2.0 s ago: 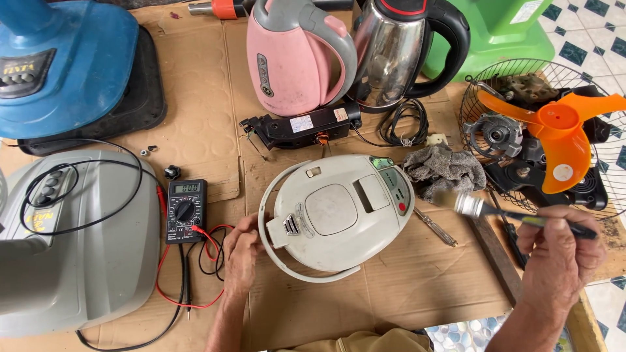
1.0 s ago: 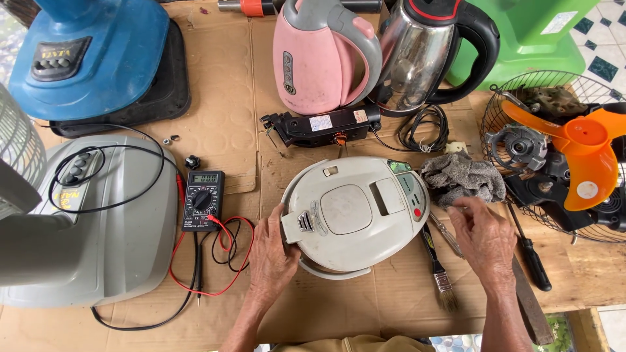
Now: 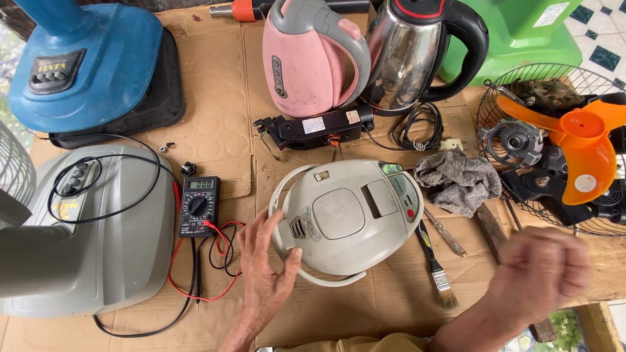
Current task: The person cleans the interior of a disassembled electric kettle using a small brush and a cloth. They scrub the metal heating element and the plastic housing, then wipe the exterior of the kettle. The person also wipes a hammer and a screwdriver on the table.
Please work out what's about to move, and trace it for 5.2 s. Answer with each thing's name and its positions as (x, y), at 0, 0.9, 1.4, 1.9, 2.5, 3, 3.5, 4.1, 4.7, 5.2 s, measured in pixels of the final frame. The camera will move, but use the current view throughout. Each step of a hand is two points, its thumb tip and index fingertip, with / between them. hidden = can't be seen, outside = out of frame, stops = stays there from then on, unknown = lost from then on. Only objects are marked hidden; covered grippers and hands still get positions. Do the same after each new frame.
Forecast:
white electric kettle pot: (346, 219) (355, 217) (353, 216) (350, 200) (353, 219) (356, 219) (351, 217) (350, 220) (354, 211) (356, 210)
grey cloth rag: (458, 182) (458, 182) (453, 161) (309, 231) (339, 148) (320, 183) (344, 150) (347, 178) (478, 259) (442, 257)
left hand: (297, 248)/(279, 214) (329, 204)/(317, 167) (287, 237)/(287, 219) (260, 209)/(284, 202) (266, 214)/(282, 204) (284, 219)/(282, 199) (288, 219)/(286, 207) (284, 218)/(284, 211) (296, 210)/(288, 196) (298, 210)/(304, 200)
right hand: (539, 237)/(539, 242) (436, 210)/(450, 186) (471, 166)/(473, 150) (298, 254)/(284, 235) (311, 138)/(306, 133) (285, 203)/(284, 195) (286, 153)/(295, 144) (339, 154)/(339, 143) (458, 264)/(507, 256) (470, 260)/(480, 248)

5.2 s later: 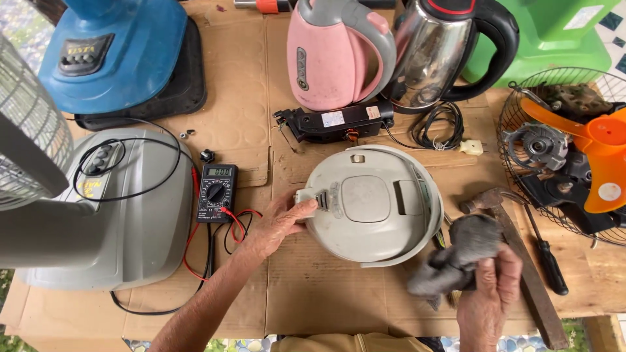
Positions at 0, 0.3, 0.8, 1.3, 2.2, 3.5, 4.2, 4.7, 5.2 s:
white electric kettle pot: (372, 205) (371, 205) (340, 155) (332, 100) (333, 115) (339, 127) (321, 123) (330, 126) (318, 126)
grey cloth rag: (458, 256) (429, 264) (381, 257) hidden hidden (284, 277) (286, 269) (287, 265) (286, 244)
left hand: (315, 202)/(319, 193) (310, 205)/(315, 200) (256, 187)/(267, 178) (222, 154)/(244, 149) (230, 170)/(250, 164) (234, 186)/(252, 183) (215, 182)/(240, 174) (218, 187)/(242, 177) (200, 196)/(231, 183)
right hand: (485, 262)/(496, 250) (453, 264)/(456, 248) (377, 279)/(381, 249) (281, 200)/(274, 188) (352, 202)/(340, 197) (291, 306)/(274, 304) (288, 206)/(290, 195) (242, 282)/(229, 271) (289, 248)/(277, 231)

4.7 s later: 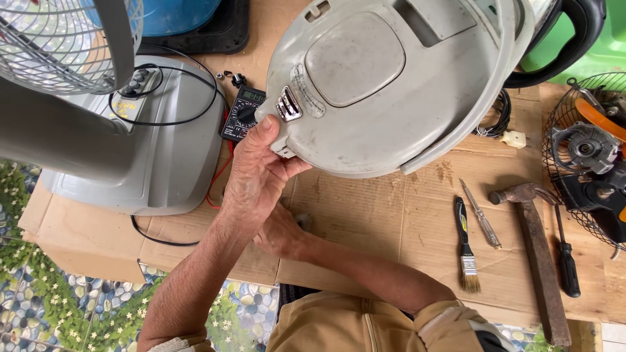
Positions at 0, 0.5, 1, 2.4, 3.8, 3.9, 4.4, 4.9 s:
white electric kettle pot: (389, 76) (365, 77) (403, 80) (343, 118) (375, 150) (375, 150) (441, 135) (441, 135)
grey cloth rag: (301, 222) (304, 199) (263, 258) (425, 168) (618, 218) outside outside outside
left hand: (274, 112)/(294, 111) (256, 116)/(283, 114) (275, 124)/(294, 109) (255, 166)/(264, 146) (291, 173)/(274, 150) (291, 172)/(278, 149) (463, 279)/(470, 251) (521, 300)/(559, 303)
right hand: (255, 230)/(244, 217) (312, 202)/(303, 183) (215, 287)/(235, 279) (419, 187)/(405, 178) (598, 227)/(595, 197) (619, 237)/(617, 206) outside outside

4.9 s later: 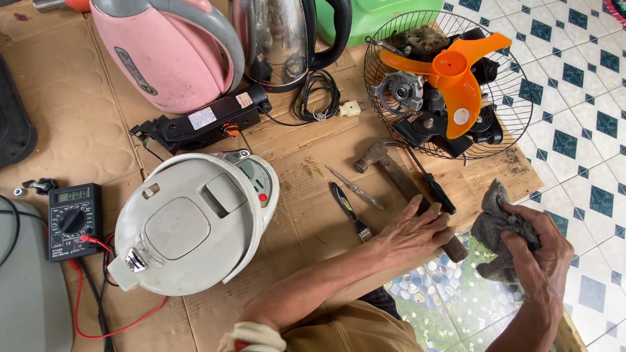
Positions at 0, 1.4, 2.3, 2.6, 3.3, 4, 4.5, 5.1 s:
small black-handled paintbrush: (352, 215) (352, 215) (352, 196) (352, 192) (368, 183) (264, 130) stops
grey cloth rag: (501, 233) (348, 278) (293, 276) (293, 276) (293, 276) (293, 276) (283, 222) (348, 126)
wooden-handled claw hammer: (411, 196) (373, 146) (275, 188) (259, 193) (203, 193) (156, 225) (179, 225) (191, 213)
clear-handled tester screwdriver: (356, 189) (356, 189) (350, 181) (346, 197) (315, 168) (279, 135) stops
left hand: (426, 241)/(447, 229) (402, 154)/(396, 148) (292, 184)/(268, 190) (270, 194)/(249, 196) (194, 195)/(163, 199) (125, 243)/(85, 266) (160, 241)/(135, 256) (173, 229)/(143, 241)
right hand: (511, 235)/(509, 209) (348, 282)/(332, 259) (352, 210)/(361, 185) (356, 209)/(364, 199) (374, 189)/(367, 170) (265, 209)/(266, 183) (311, 233)/(289, 222) (348, 151)/(350, 123)

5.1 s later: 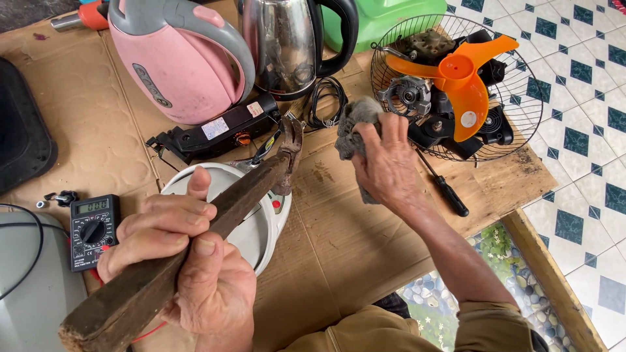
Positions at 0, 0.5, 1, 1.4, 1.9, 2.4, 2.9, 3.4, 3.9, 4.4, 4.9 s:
grey cloth rag: (360, 132) (369, 145) (381, 149) (445, 235) (485, 237) (466, 233) (431, 162) (450, 187) (527, 233) (477, 183) (479, 187)
wooden-handled claw hammer: (215, 220) (230, 209) (337, 160) (408, 175) (408, 197) (401, 189) (401, 189) (401, 189) (401, 189) (401, 189) (406, 192)
black-handled screwdriver: (442, 184) (442, 184) (442, 184) (442, 184) (442, 184) (442, 186) (429, 181) (417, 177) (443, 190) (444, 180) (444, 180)
left hand: (203, 235)/(175, 247) (229, 217)/(203, 223) (366, 150)/(355, 151) (419, 213)/(439, 184) (440, 236)/(441, 240) (432, 218)/(445, 192) (431, 217)/(432, 213) (426, 220)/(434, 207) (431, 219)/(445, 193) (400, 246)/(396, 191) (401, 211)/(400, 177)
right hand: (358, 155)/(360, 128) (370, 160)/(373, 146) (358, 163)/(373, 162) (433, 258)/(439, 241) (483, 226)/(494, 221) (449, 222)/(460, 207) (429, 181)/(417, 170) (459, 192)/(443, 180) (545, 224)/(544, 207) (476, 192)/(482, 178) (429, 216)/(427, 211)

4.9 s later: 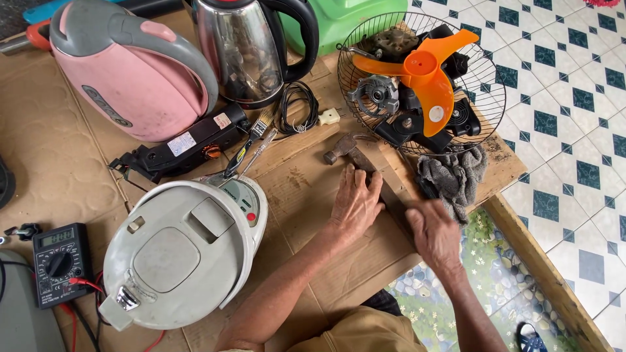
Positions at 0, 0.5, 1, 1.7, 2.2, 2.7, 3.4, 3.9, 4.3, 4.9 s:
small black-handled paintbrush: (248, 144) (248, 144) (248, 144) (248, 144) (255, 142) (275, 161) (342, 206) (347, 203) (335, 210) (335, 210)
wooden-handled claw hammer: (381, 191) (382, 188) (376, 189) (357, 233) stops
black-handled screwdriver: (415, 178) (415, 178) (386, 213) (301, 213) (251, 168) (241, 172) (358, 212) (346, 228) (338, 242) (338, 242)
clear-handled tester screwdriver: (259, 151) (259, 151) (259, 151) (259, 151) (255, 158) (287, 174) (350, 204) (338, 199) (338, 228) (338, 228)
left hand: (380, 209)/(376, 175) (376, 234)/(374, 198) (313, 278)/(294, 251) (138, 292)/(103, 271) (176, 242)/(153, 224) (196, 240)/(177, 217) (333, 283)/(325, 263) (367, 269)/(365, 242) (364, 277)/(360, 251) (156, 309)/(122, 294)
right hand: (407, 211)/(405, 207) (420, 190)/(432, 185) (383, 213)/(402, 199) (312, 202)/(307, 182) (262, 168)/(258, 152) (267, 164)/(254, 156) (357, 221)/(352, 191) (349, 201)/(364, 178) (363, 196)/(364, 176) (302, 227)/(306, 199)

